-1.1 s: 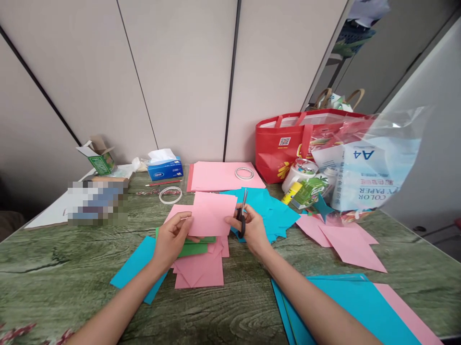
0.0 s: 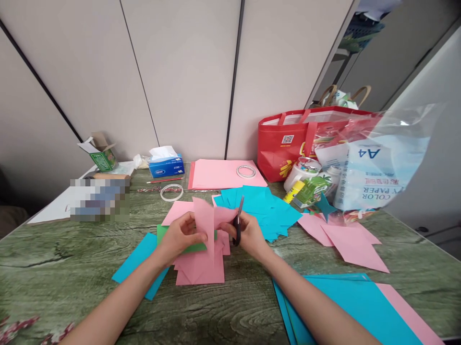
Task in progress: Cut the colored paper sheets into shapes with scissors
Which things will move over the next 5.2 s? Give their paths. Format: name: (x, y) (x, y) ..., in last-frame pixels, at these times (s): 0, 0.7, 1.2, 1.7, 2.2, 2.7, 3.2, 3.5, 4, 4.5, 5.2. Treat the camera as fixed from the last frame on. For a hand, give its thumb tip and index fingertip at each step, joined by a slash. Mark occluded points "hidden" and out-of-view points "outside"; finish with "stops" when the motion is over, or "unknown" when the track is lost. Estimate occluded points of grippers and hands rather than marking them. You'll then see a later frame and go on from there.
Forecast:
black-handled scissors: (238, 221) (264, 203) (264, 204) (226, 228) stops
creased pink paper strip: (210, 224) (211, 204) (207, 201) (199, 187) (207, 193) stops
left hand: (210, 236)/(207, 219) (191, 215)/(194, 210) (190, 210)/(193, 206) (190, 209)/(191, 204) (195, 215)/(196, 210) (196, 215)/(196, 210) (195, 215)/(197, 213) (194, 216)/(196, 213) (194, 214)/(195, 209) (194, 215)/(196, 213) (195, 215)/(196, 214)
right hand: (219, 229)/(225, 223) (250, 200)/(255, 194) (250, 198)/(255, 194) (218, 242)/(214, 227) (217, 240)/(215, 231) stops

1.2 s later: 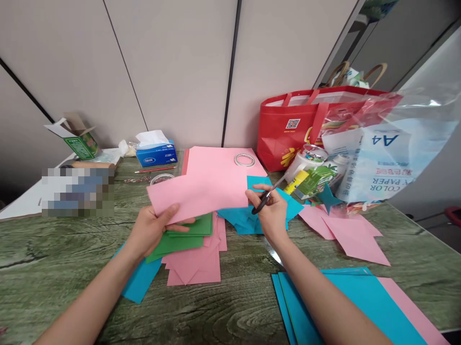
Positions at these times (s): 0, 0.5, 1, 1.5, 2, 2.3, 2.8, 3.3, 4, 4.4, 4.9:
black-handled scissors: (265, 197) (222, 226) (221, 227) (221, 227) (221, 227) (221, 227) (221, 227) (220, 226) (221, 226) (222, 226) (226, 226)
creased pink paper strip: (200, 196) (189, 179) (199, 187) (198, 188) (197, 188) (197, 188) (197, 188) (197, 189) (197, 188) (201, 189) (210, 184)
left hand: (181, 205)/(184, 200) (179, 205)/(181, 199) (186, 211)/(187, 205) (186, 213)/(188, 205) (185, 212)/(188, 209) (185, 213)/(188, 208) (184, 211)/(186, 204) (185, 212)/(188, 209) (185, 212)/(187, 210) (187, 213)/(191, 211) (190, 206)/(192, 209)
right hand: (250, 191)/(255, 187) (213, 243)/(208, 224) (212, 242)/(209, 229) (214, 241)/(210, 228) (213, 241)/(210, 227) (212, 241)/(210, 227) (212, 243)/(209, 227) (212, 242)/(209, 227) (211, 241)/(211, 230) (211, 240)/(210, 224) (214, 237)/(212, 222)

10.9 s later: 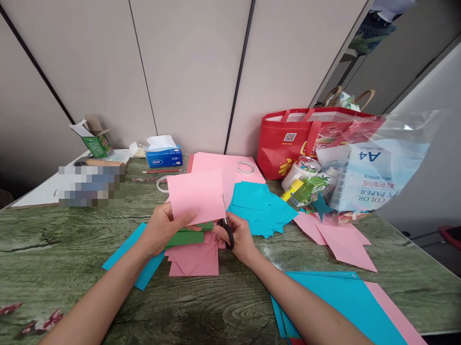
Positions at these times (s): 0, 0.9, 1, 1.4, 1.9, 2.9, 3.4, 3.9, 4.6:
black-handled scissors: (226, 224) (224, 225) (224, 225) (224, 224) (224, 224) (224, 223) (226, 229) (220, 228) (243, 207)
creased pink paper strip: (207, 196) (214, 197) (214, 197) (214, 198) (211, 200) (209, 199) (206, 204) (198, 202) (203, 212)
left hand: (197, 214)/(198, 207) (195, 209)/(193, 211) (195, 210)/(193, 212) (196, 209)/(192, 212) (195, 209)/(192, 213) (194, 209)/(192, 211) (195, 210)/(197, 204) (190, 205)/(190, 201) (188, 206)/(191, 202)
right hand: (212, 228)/(217, 226) (211, 231)/(215, 222) (212, 230)/(214, 222) (212, 229)/(215, 221) (211, 231)/(216, 222) (211, 229)/(216, 223) (210, 231)/(216, 220) (207, 239)/(213, 224) (229, 210)/(236, 200)

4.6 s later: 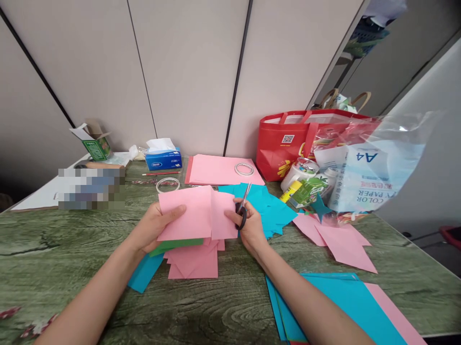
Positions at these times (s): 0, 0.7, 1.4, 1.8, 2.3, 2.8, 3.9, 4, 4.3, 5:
black-handled scissors: (242, 209) (256, 200) (237, 216) (228, 231) (234, 231) (230, 215) (249, 205) (233, 213) (220, 225) (220, 226)
creased pink paper strip: (202, 214) (196, 204) (222, 210) (204, 229) (215, 234) (188, 186) (196, 185) (188, 177) (200, 186) (204, 189)
left hand: (187, 208)/(190, 204) (186, 207)/(187, 202) (200, 254)/(216, 214) (163, 189)/(199, 205) (189, 217)/(199, 214) (178, 199)/(181, 182) (184, 204)/(186, 192) (180, 200)/(178, 184) (186, 204)/(184, 188) (188, 208)/(189, 194)
right hand: (228, 211)/(235, 202) (240, 202)/(245, 195) (221, 220)/(222, 206) (227, 236)/(210, 227) (229, 241)/(221, 229) (225, 208)/(219, 211) (239, 200)/(240, 198) (221, 218)/(221, 209) (212, 235)/(211, 226) (212, 236)/(211, 225)

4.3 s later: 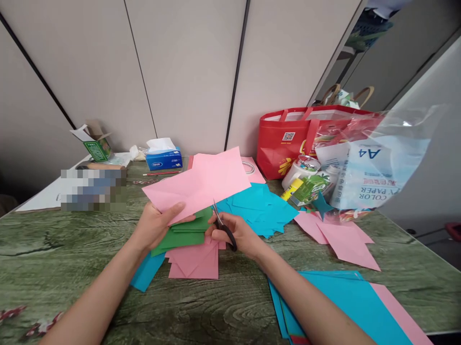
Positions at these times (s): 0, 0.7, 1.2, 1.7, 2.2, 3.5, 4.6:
creased pink paper strip: (200, 185) (204, 188) (204, 188) (204, 188) (204, 188) (196, 196) (196, 195)
left hand: (186, 204)/(184, 188) (188, 208)/(189, 194) (189, 207)/(189, 194) (188, 207)/(189, 194) (187, 206)/(187, 193) (189, 210)/(191, 197) (189, 210)/(190, 196)

